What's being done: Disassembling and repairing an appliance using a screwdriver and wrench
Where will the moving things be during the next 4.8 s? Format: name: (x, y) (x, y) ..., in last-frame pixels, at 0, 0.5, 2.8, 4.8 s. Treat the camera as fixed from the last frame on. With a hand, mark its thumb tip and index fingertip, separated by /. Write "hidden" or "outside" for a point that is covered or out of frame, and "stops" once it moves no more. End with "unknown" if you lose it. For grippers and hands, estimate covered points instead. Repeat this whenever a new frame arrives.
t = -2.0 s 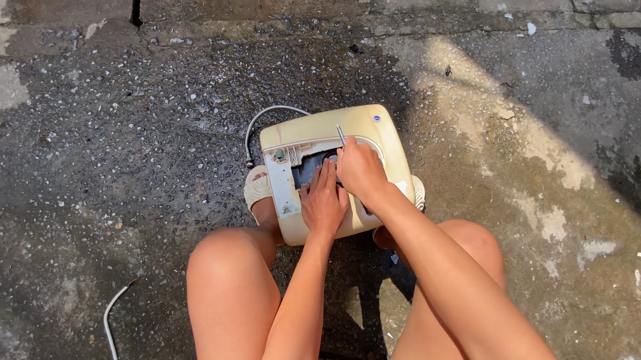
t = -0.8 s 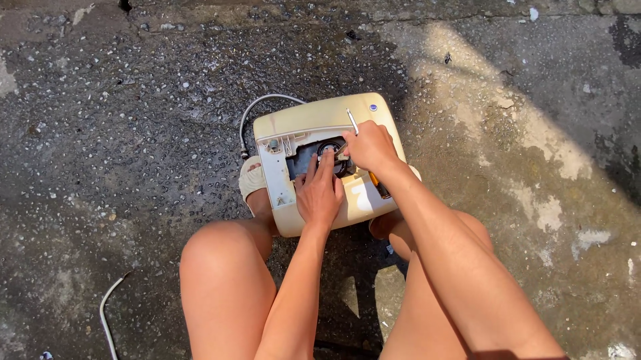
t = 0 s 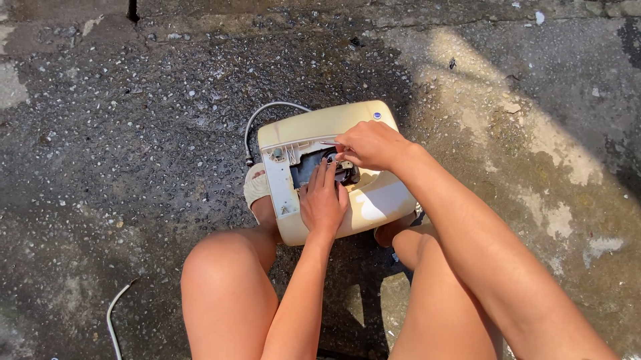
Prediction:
silver wrench: (339, 158) (344, 155) hidden outside
left hand: (337, 185)/(334, 163) (336, 182)/(326, 158) (386, 224)/(388, 204) outside
right hand: (341, 153)/(346, 153) (346, 146)/(349, 150) (523, 321)/(475, 277) unknown

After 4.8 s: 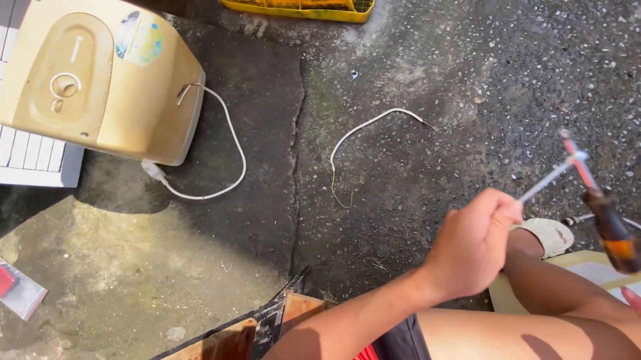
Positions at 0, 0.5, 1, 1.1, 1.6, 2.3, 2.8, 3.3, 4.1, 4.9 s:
silver wrench: (546, 182) outside outside outside outside outside outside outside outside outside

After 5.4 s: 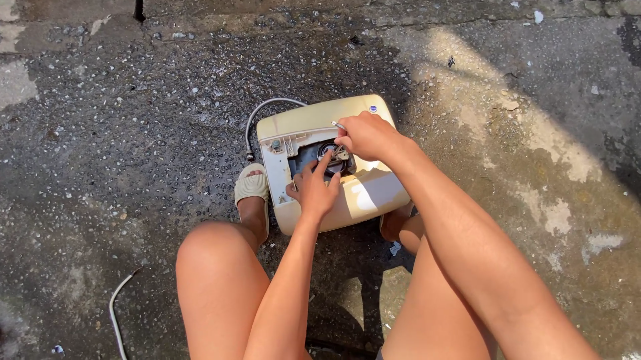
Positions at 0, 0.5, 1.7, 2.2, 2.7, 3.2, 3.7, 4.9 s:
screwdriver with orange and black handle: (353, 134) (353, 144) (365, 159) (354, 137) (367, 154) (361, 131) (363, 147) (362, 145)

